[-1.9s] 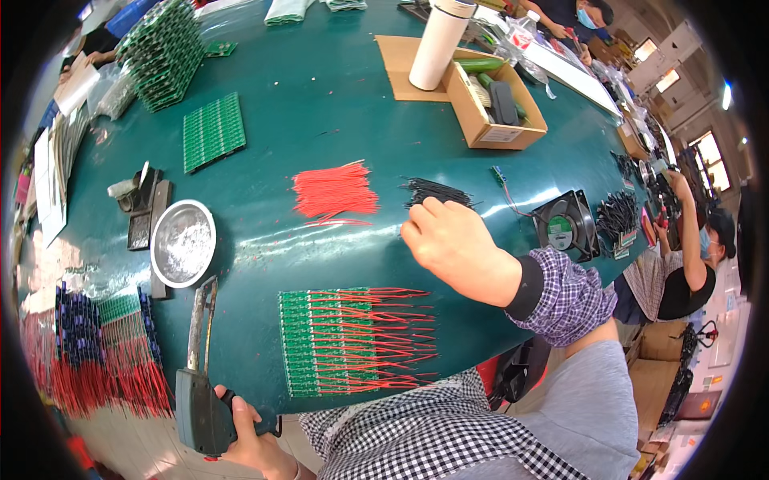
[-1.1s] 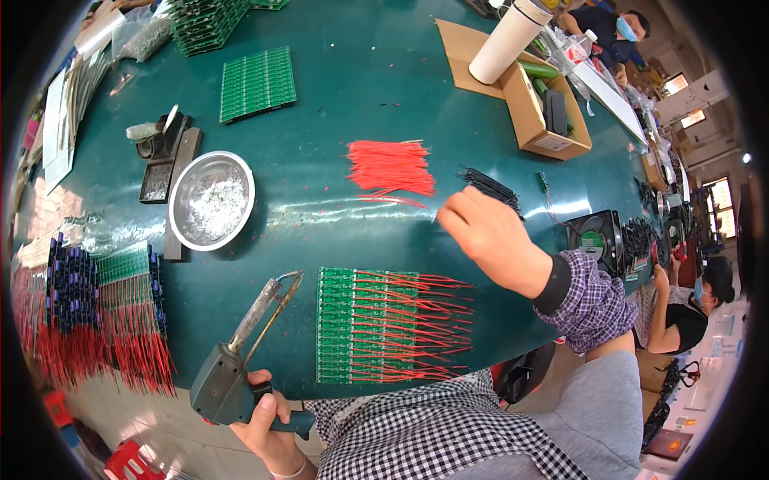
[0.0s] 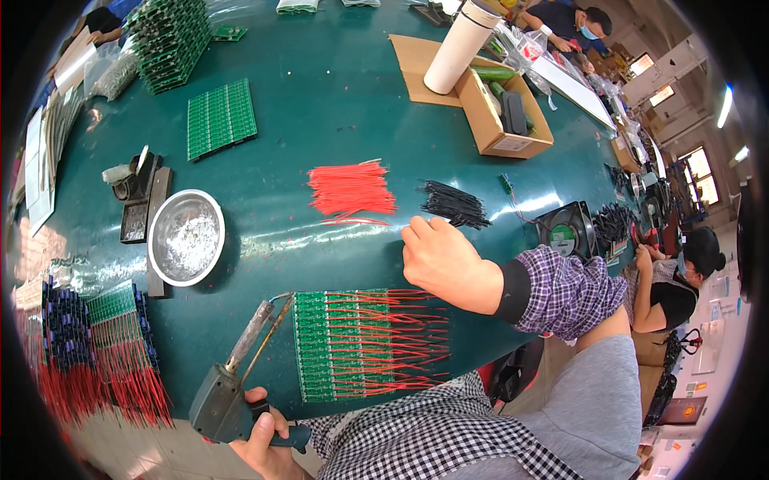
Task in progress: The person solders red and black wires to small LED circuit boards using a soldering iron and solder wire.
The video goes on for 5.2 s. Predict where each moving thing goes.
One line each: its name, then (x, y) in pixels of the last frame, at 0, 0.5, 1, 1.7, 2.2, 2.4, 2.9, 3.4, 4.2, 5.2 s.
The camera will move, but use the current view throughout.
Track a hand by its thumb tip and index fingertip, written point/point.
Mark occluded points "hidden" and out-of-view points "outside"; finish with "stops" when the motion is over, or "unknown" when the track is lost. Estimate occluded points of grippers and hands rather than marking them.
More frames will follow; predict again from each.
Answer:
dark teal soldering gun: (228, 386) (239, 389) (273, 397) (283, 396) (279, 405) (279, 403) (284, 391) (278, 400) (277, 403) (278, 408)
small bunch of black wires: hidden (369, 289) (362, 299) (360, 302) (360, 303) (360, 304) (362, 305) (360, 305) (361, 313) (361, 312)
left hand: (261, 417)/(237, 389) (265, 416)/(241, 389) (295, 417)/(270, 398) (302, 413)/(284, 402) (295, 421)/(271, 409) (305, 421)/(279, 404) (303, 410)/(287, 401) (302, 417)/(283, 406) (298, 418)/(272, 409) (302, 427)/(279, 411)
right hand: (427, 264)/(431, 259) (363, 307)/(347, 289) (357, 313)/(340, 297) (352, 313)/(342, 298) (353, 317)/(337, 296) (354, 316)/(342, 296) (355, 316)/(343, 299) (354, 318)/(339, 298) (354, 326)/(340, 304) (355, 322)/(343, 302)

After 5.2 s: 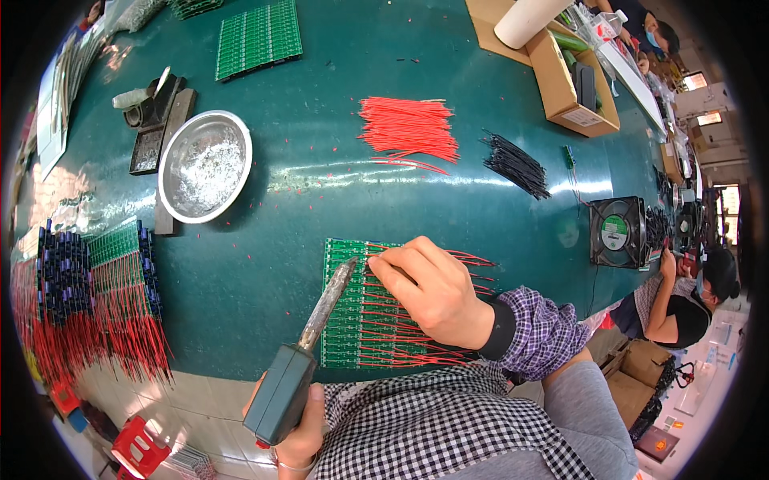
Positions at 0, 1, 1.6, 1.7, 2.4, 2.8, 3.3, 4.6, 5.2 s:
dark teal soldering gun: (288, 368) (299, 368) (292, 374) (292, 374) (296, 375) (299, 377) (293, 381) (290, 387) (291, 387)
small bunch of black wires: (401, 271) (399, 280) (400, 279) (400, 280) (402, 291) (402, 291) (402, 291) (402, 299) (402, 305)
left hand: (312, 391)/(290, 372) (318, 388)/(300, 377) (317, 393)/(294, 381) (317, 392)/(294, 381) (316, 395)/(297, 383) (319, 397)/(303, 385) (318, 398)/(295, 386) (316, 403)/(295, 392) (316, 403)/(296, 397)
right hand: (392, 281)/(383, 258) (391, 289)/(382, 269) (390, 289)/(382, 269) (391, 290)/(382, 269) (392, 303)/(381, 280) (392, 303)/(381, 280) (392, 300)/(382, 281) (392, 309)/(382, 290) (391, 312)/(380, 297)

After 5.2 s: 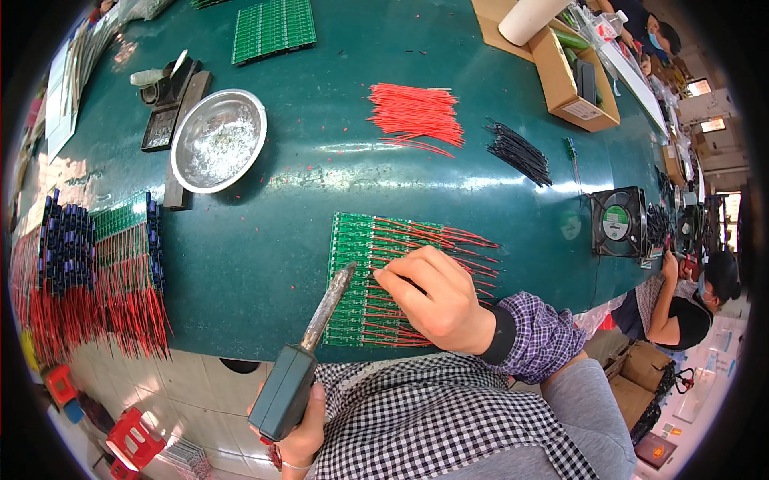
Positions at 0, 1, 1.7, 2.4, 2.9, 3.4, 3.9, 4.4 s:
dark teal soldering gun: (291, 368) (291, 375) (294, 375) (293, 375) (273, 374) (302, 369) (274, 374) (267, 374)
left hand: (316, 385)/(296, 379) (317, 391)/(299, 382) (318, 391)/(298, 383) (320, 394)/(294, 377) (310, 397)/(277, 370) (325, 386)/(306, 377) (313, 399)/(282, 372) (303, 409)/(287, 377)

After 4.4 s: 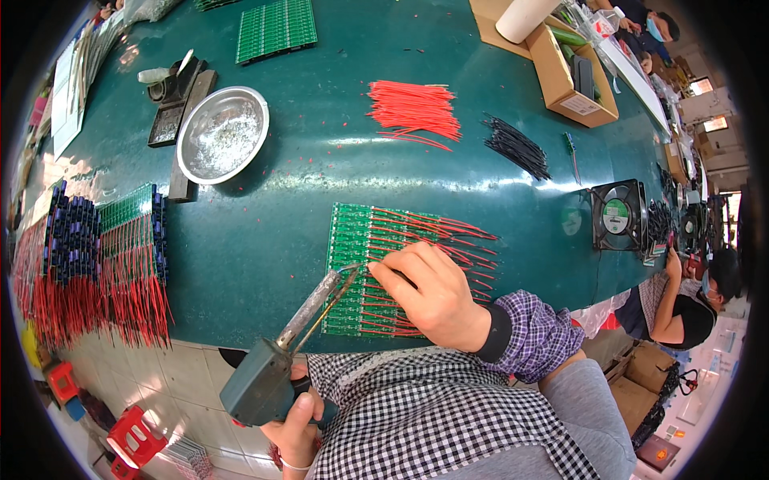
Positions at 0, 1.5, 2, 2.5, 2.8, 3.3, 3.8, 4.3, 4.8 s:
dark teal soldering gun: (266, 364) (295, 375) (296, 375) (303, 374) (302, 374) (294, 379) (293, 381) (301, 380) (290, 383)
small bunch of black wires: (400, 276) (402, 283) (403, 289) (400, 291) (399, 291) (399, 293) (404, 299) stops
left hand: (301, 399)/(286, 367) (318, 395)/(296, 373) (318, 393)/(299, 381) (321, 393)/(307, 385) (320, 395)/(306, 387) (319, 396)/(302, 391) (317, 401)/(293, 380) (319, 400)/(306, 392) (317, 400)/(296, 386)
right hand: (394, 291)/(380, 264) (393, 293)/(379, 270) (394, 302)/(381, 276) (393, 302)/(378, 278) (390, 299)/(380, 280) (390, 301)/(376, 278) (396, 309)/(380, 287) stops

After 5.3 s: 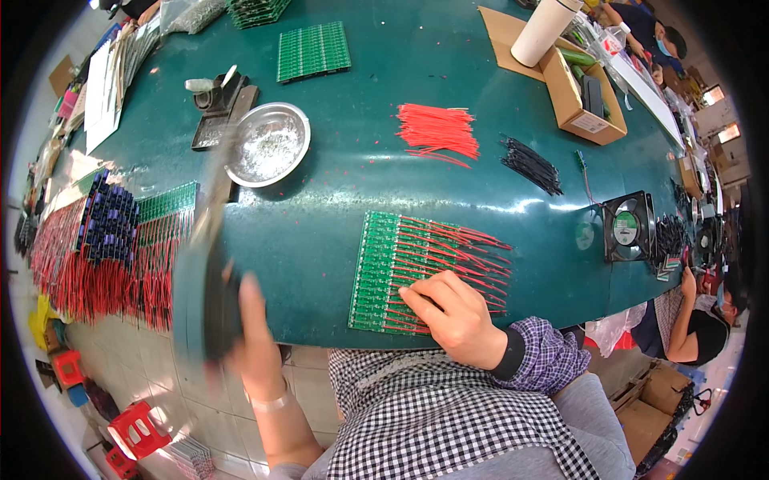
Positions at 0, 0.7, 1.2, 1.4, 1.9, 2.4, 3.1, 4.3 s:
dark teal soldering gun: (204, 276) (258, 347) (292, 382) (309, 382) (322, 381) (313, 390) (322, 380) (302, 387)
left hand: (244, 290)/(223, 273) (103, 434)/(78, 404) (322, 404)/(294, 382) (332, 402)/(314, 387) (340, 401)/(327, 393) (336, 404)/(322, 396) (340, 399)/(328, 391) (332, 405)/(311, 386)
right hand: (424, 314)/(412, 289) (461, 305)/(455, 293) (416, 310)/(408, 296) (417, 311)/(409, 295) (418, 314)/(408, 295) (418, 315)/(409, 295) (418, 314)/(409, 294) (489, 303)/(484, 289)

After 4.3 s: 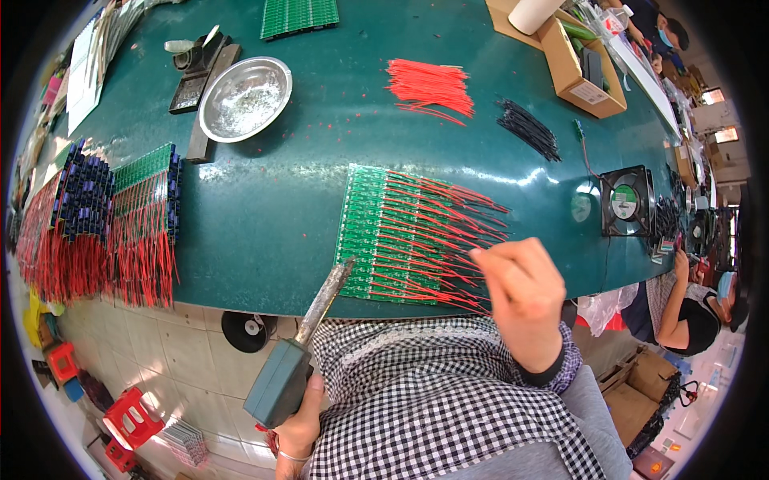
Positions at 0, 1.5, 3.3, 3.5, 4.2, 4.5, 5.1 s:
dark teal soldering gun: (285, 362) (297, 365) (256, 350) (258, 337) (254, 345) (275, 372) (306, 377)
single black wire: hidden hidden hidden (519, 133) (478, 193) (382, 290) (381, 291)
left hand: (317, 381)/(295, 361) (322, 382)/(306, 372) (287, 395)/(271, 352) (284, 381)/(273, 342) (284, 389)/(267, 349) (311, 398)/(278, 370) (326, 396)/(312, 389)
right hand: (487, 269)/(482, 253) (405, 291)/(394, 271) (429, 258)/(428, 250) (524, 145)/(524, 140) (491, 192)/(492, 185) (399, 295)/(397, 290) (397, 294)/(398, 292)

